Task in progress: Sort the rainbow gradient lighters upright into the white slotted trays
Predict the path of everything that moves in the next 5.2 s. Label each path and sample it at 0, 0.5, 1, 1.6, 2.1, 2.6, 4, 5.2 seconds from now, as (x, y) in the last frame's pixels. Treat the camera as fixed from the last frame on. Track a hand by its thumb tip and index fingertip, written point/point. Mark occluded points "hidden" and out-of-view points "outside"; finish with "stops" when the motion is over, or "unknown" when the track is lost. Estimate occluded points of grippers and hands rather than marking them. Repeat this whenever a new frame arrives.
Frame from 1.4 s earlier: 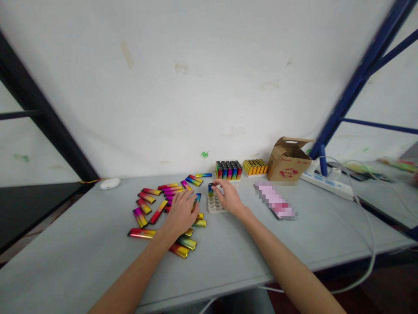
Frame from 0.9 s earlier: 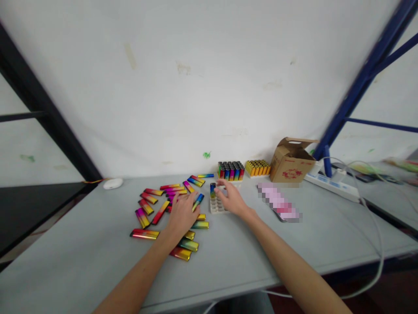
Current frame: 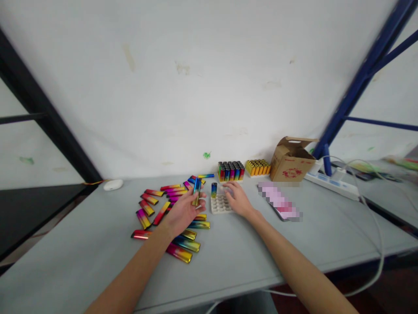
blue-yellow gradient lighter: (197, 191) (192, 195) (190, 196) (188, 198) (185, 197) (188, 198) (209, 199) (219, 189)
left hand: (200, 194)/(200, 190) (199, 192)/(197, 193) (189, 185)/(195, 195) (189, 188)/(188, 205) (183, 183)/(188, 202) (190, 190)/(190, 203) (218, 207)/(217, 206) (216, 220)/(219, 211)
right hand: (225, 190)/(221, 186) (224, 192)/(220, 189) (223, 191)/(220, 190) (223, 192)/(220, 191) (223, 192)/(220, 191) (223, 192)/(220, 191) (212, 198)/(211, 198) (222, 189)/(219, 186)

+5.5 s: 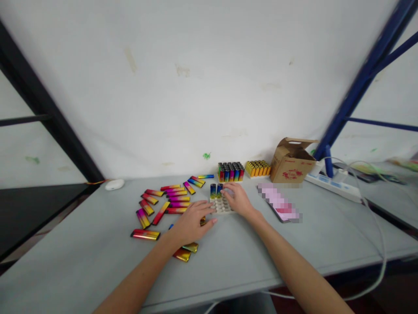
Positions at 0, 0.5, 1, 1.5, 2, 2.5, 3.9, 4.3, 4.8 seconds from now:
blue-yellow gradient lighter: (195, 183) (195, 183) (195, 183) (199, 196) (201, 197) (189, 188) (193, 192) (195, 193) (198, 194)
left hand: (215, 220)/(219, 211) (202, 206)/(204, 201) (194, 196)/(194, 190) (203, 198)/(205, 192) (203, 201)/(203, 192) (196, 184)/(193, 183) (191, 180)/(198, 192) (198, 186)/(198, 197) (199, 187)/(200, 196)
right hand: (222, 191)/(220, 188) (222, 195)/(220, 194) (220, 201)/(219, 195) (220, 201)/(219, 195) (220, 201)/(219, 195) (220, 201)/(219, 195) (230, 185)/(226, 189) stops

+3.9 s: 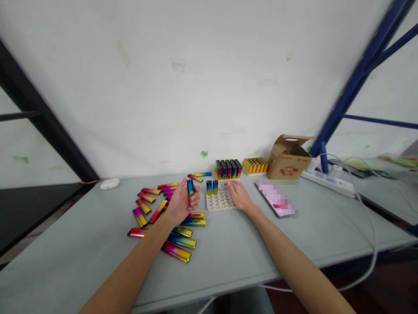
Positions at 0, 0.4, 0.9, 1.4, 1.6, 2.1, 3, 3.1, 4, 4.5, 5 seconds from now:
blue-yellow gradient lighter: (191, 189) (193, 191) (196, 191) (196, 193) (197, 192) (194, 192) (209, 192) (211, 194) (223, 186) stops
left hand: (189, 178)/(196, 189) (195, 183)/(196, 194) (197, 184)/(197, 193) (197, 182)/(199, 194) (198, 182)/(200, 195) (197, 186)/(197, 193) (218, 197)/(218, 193) (220, 200)/(221, 196) (197, 188)/(198, 188) (195, 190)/(196, 186) (203, 180)/(207, 174)
right hand: (228, 182)/(224, 186) (228, 183)/(224, 186) (228, 183)/(224, 186) (227, 183)/(223, 187) (228, 183)/(223, 187) (228, 184)/(224, 187) (220, 187)/(215, 187) (218, 189)/(213, 189) (226, 182)/(225, 180) (223, 188)/(222, 188) (231, 180)/(225, 181)

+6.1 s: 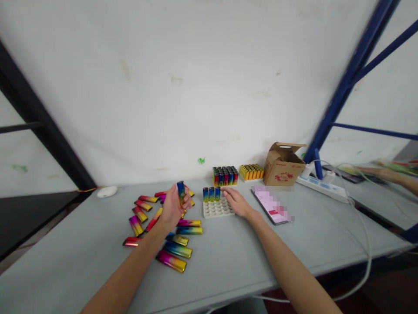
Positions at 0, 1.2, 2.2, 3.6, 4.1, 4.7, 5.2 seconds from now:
blue-yellow gradient lighter: (182, 192) (194, 201) (197, 205) (191, 199) (203, 206) (226, 185) (224, 192)
left hand: (179, 185)/(185, 193) (196, 194)/(199, 199) (200, 198)/(201, 205) (200, 200)/(200, 198) (216, 214)/(212, 212) (204, 201)/(202, 202) (187, 197)/(189, 196)
right hand: (223, 192)/(219, 191) (224, 191)/(220, 194) (224, 191)/(220, 194) (228, 188)/(223, 188) (208, 203)/(206, 201) (232, 182)/(231, 179) (227, 187)/(225, 184)

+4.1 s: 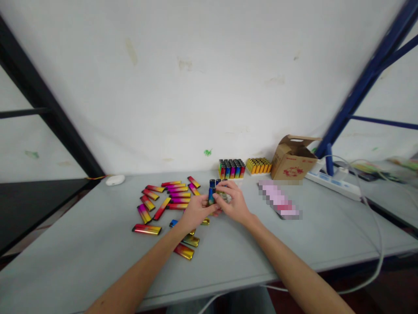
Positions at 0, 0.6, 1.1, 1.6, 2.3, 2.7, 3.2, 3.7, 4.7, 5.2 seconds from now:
blue-yellow gradient lighter: (211, 197) (234, 177) (231, 184) stops
blue-yellow gradient lighter: (204, 222) (204, 222) (204, 222) (204, 222) (204, 222) (204, 222) (204, 222) (204, 222) (205, 219) (202, 194)
left hand: (223, 206)/(219, 204) (211, 192)/(209, 194) (194, 188)/(195, 187) (197, 196)/(198, 193) (196, 193)/(197, 192) (184, 190)/(184, 186) (185, 190)/(187, 188) (184, 190)/(191, 187) (209, 223)/(207, 221) (198, 185)/(199, 187)
right hand: (215, 195)/(213, 192) (240, 174)/(238, 172) (234, 180)/(231, 177) (235, 181)/(231, 177) (233, 184)/(230, 179) (229, 197)/(229, 188) (227, 210)/(227, 190) (225, 210)/(227, 186) (226, 209)/(227, 187) (228, 199)/(232, 176)

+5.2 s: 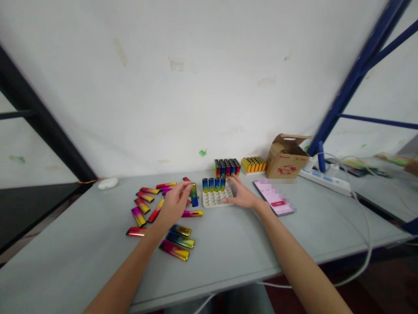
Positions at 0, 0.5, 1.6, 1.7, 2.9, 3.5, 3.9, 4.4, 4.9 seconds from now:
blue-yellow gradient lighter: (194, 195) (204, 189) (196, 195) (195, 194) (190, 192) (191, 193) (191, 193) (192, 193) (196, 192)
left hand: (194, 186)/(195, 188) (197, 186)/(196, 184) (197, 191)/(203, 191) (196, 190)/(202, 188) (188, 182)/(196, 193) (195, 187)/(194, 193) (194, 188)/(194, 192) (194, 185)/(195, 191) (198, 188)/(198, 187)
right hand: (224, 199)/(227, 176) (211, 197)/(210, 190) (234, 175)/(229, 174) (227, 180)/(225, 179) (220, 192)/(220, 188) unknown

